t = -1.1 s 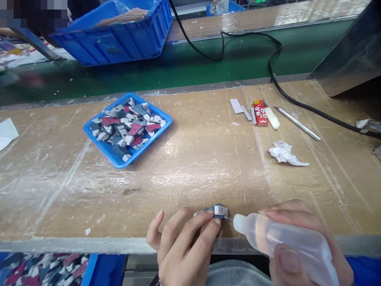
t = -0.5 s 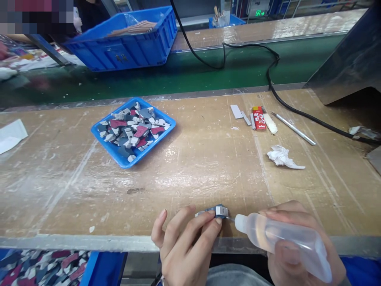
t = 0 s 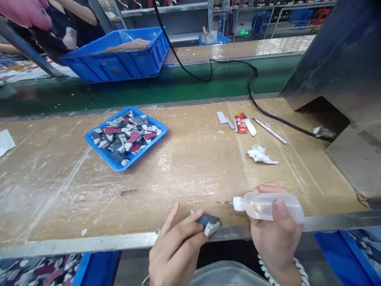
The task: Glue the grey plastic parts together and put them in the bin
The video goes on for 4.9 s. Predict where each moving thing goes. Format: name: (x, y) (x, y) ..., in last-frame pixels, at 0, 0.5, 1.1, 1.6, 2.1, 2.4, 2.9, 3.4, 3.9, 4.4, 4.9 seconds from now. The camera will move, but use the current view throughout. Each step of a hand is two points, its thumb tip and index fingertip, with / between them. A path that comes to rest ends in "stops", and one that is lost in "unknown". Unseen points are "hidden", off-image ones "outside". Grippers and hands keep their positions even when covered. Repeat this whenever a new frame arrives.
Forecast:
grey and white plastic part: (208, 223) (213, 217) (219, 218) (220, 216) (218, 213) (217, 213) (217, 213) (215, 214) (214, 213) outside outside
clear plastic glue bottle: (269, 207) (275, 211) (293, 226) (284, 228) (280, 234) (278, 238) (289, 267) (301, 246) (260, 187) (256, 194) (256, 194)
left hand: (199, 231)/(207, 241) (200, 228)/(211, 226) (217, 229)/(220, 224) (215, 222)/(218, 226) (213, 218)/(215, 225) (212, 215)/(215, 221) (211, 214)/(211, 225) (211, 215)/(212, 223) (207, 223)/(214, 208) outside/(226, 268) outside
right hand: (271, 200)/(261, 194) (269, 200)/(261, 195) (278, 211)/(269, 208) (258, 216)/(261, 215) (250, 227)/(259, 219) (250, 232)/(256, 222) (254, 263)/(257, 235) (266, 236)/(295, 223) (242, 188)/(256, 170) outside/(250, 261) outside

